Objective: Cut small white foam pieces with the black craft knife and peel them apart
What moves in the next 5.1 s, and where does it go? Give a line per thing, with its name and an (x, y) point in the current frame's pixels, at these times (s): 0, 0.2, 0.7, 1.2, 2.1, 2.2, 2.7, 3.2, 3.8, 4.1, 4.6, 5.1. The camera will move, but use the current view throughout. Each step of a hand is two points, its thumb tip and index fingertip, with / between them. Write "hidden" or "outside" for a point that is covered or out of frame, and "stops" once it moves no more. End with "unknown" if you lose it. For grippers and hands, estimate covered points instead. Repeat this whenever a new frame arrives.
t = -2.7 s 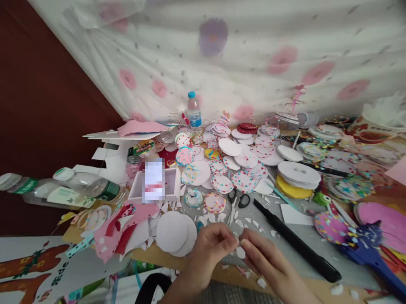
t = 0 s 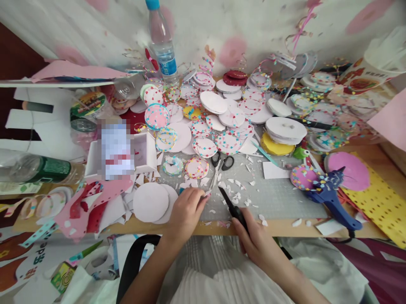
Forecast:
black craft knife: (239, 216) (236, 216) (237, 214) (228, 215) (227, 214) (228, 214) (234, 214) (261, 184) (266, 192) stops
small white foam piece: (207, 193) (207, 193) (206, 192) (202, 192) (202, 192) (202, 192) (202, 190) (217, 193) (230, 209) (231, 213) (229, 208) (223, 212)
left hand: (206, 198)/(206, 199) (206, 197)/(207, 194) (202, 196)/(207, 194) (199, 198)/(206, 195) (198, 201)/(207, 194) (197, 201)/(207, 193) (196, 197)/(202, 193) (214, 195)/(214, 190) (229, 209)/(228, 209) (231, 207)/(226, 213) (224, 209)/(225, 208) (215, 207)/(214, 228)
right hand: (235, 218)/(231, 217) (232, 218)/(230, 221) (230, 216)/(231, 214) (225, 218)/(224, 220) (225, 218)/(224, 218) (226, 218)/(224, 219) (231, 217)/(230, 216) (253, 192)/(256, 193) (233, 209)/(239, 226) (236, 210)/(238, 230) (228, 214)/(236, 227) (215, 227)/(228, 233)

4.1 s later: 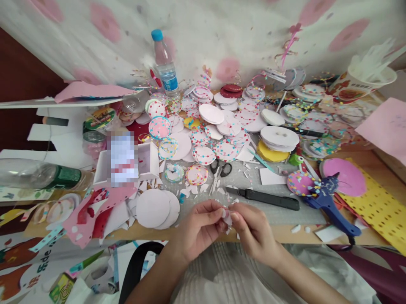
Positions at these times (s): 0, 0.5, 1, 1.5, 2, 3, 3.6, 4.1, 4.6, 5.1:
small white foam piece: (227, 217) (225, 212) (220, 216) (219, 219) (221, 219) (225, 227) (222, 221) (222, 219) (222, 225) (209, 209)
left hand: (226, 210)/(223, 217) (221, 213)/(222, 212) (212, 211)/(212, 231) (214, 209)/(212, 232) (230, 231)/(213, 228) (225, 232)/(234, 253) (220, 226)/(223, 240) (222, 227)/(224, 229) (219, 222)/(224, 228) (206, 199)/(207, 220)
right hand: (231, 214)/(234, 233) (226, 218)/(232, 230) (212, 230)/(225, 236) (218, 226)/(226, 245) (221, 223)/(239, 238) (222, 245)/(242, 263) (220, 228)/(234, 250) (220, 221)/(232, 240) (221, 219)/(230, 239) (254, 224)/(260, 240)

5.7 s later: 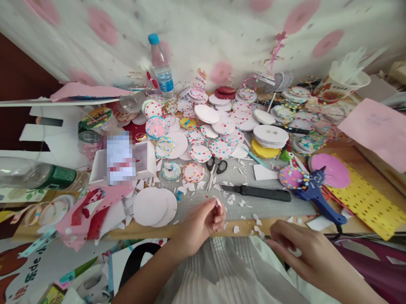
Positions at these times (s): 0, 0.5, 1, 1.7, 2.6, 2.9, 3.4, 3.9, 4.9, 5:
black craft knife: (258, 192) (258, 192) (258, 192) (258, 192) (252, 190) (260, 200) (224, 219) (219, 225) stops
small white foam piece: (218, 203) (225, 218) (224, 212) hidden (199, 202) (199, 203) (195, 206) (195, 202) stops
left hand: (219, 197)/(218, 213) (222, 213)/(223, 235) (220, 207)/(217, 226) (218, 215)/(219, 218) (197, 206)/(202, 199) (198, 206)/(201, 204) (193, 209)/(198, 206) (195, 208)/(199, 202) stops
right hand: (266, 239)/(277, 247) (227, 224)/(230, 236) (233, 217)/(239, 231) (220, 212)/(228, 228) (252, 195)/(250, 184) (256, 203)/(254, 191) (226, 222)/(220, 209) (224, 231)/(213, 209) stops

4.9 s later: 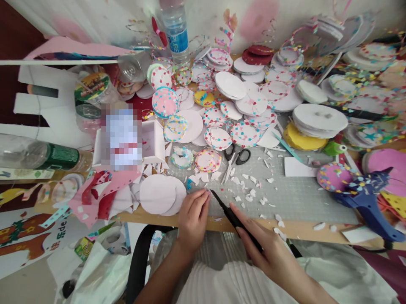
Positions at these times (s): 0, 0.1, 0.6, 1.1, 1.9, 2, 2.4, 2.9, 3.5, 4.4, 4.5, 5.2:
black craft knife: (237, 223) (237, 223) (241, 224) (238, 226) (236, 226) (236, 226) (235, 228) (235, 228) (284, 197) (288, 197) stops
small white foam piece: (209, 193) (209, 193) (212, 194) (212, 195) (212, 195) (212, 195) (211, 195) (212, 195) (213, 197) (246, 215) (245, 217) (241, 212)
left hand: (207, 200)/(212, 195) (207, 201)/(212, 195) (208, 205)/(216, 197) (210, 202)/(216, 198) (210, 203)/(216, 198) (210, 202)/(215, 198) (210, 202)/(216, 198) (210, 202)/(217, 198) (210, 202)/(216, 200) (240, 219)/(243, 229) (239, 218)/(239, 234) (237, 206)/(235, 224)
right hand: (241, 230)/(230, 205) (242, 229)/(231, 204) (244, 233)/(235, 205) (242, 235)/(232, 208) (240, 236)/(230, 206) (240, 235)/(230, 206) (239, 236)/(229, 207) (240, 235)/(230, 207) (282, 204)/(283, 178) (247, 212)/(250, 228) (246, 213)/(249, 229) (242, 217)/(242, 218)

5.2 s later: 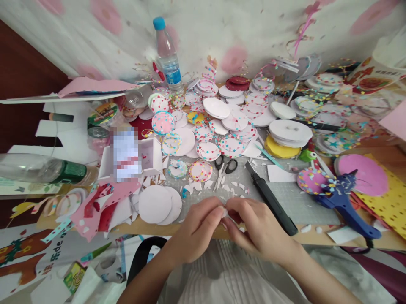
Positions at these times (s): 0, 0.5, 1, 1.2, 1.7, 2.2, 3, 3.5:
small white foam piece: (225, 211) (221, 207) (221, 218) (220, 219) (219, 222) (220, 225) (220, 222) (219, 218)
left hand: (220, 206)/(221, 223) (221, 208)/(218, 220) (223, 224)/(219, 228) (220, 224)/(219, 226) (218, 226)/(218, 225) (219, 229)/(219, 227) (216, 226)/(219, 230) (215, 219)/(220, 231)
right hand: (226, 216)/(225, 216) (225, 215)/(228, 227) (224, 223)/(229, 237) (224, 223)/(234, 237) (223, 225)/(231, 244) (220, 226)/(231, 243) (219, 226)/(229, 239) (220, 226)/(231, 238)

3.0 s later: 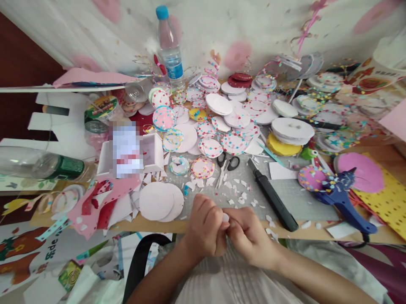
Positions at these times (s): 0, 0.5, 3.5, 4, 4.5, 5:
black craft knife: (273, 197) (273, 197) (273, 197) (273, 197) (273, 197) (264, 188)
small white foam piece: (225, 218) (225, 214) hidden hidden (217, 194) (209, 181)
left hand: (222, 222)/(224, 226) (222, 215)/(226, 227) (220, 224)/(220, 226) (220, 226)/(220, 232) (219, 198)/(219, 192) (213, 184)/(209, 180)
right hand: (224, 222)/(235, 235) (225, 222)/(237, 234) (223, 229)/(217, 233) (227, 225)/(218, 237) (235, 188)/(241, 207) (258, 190)/(263, 183)

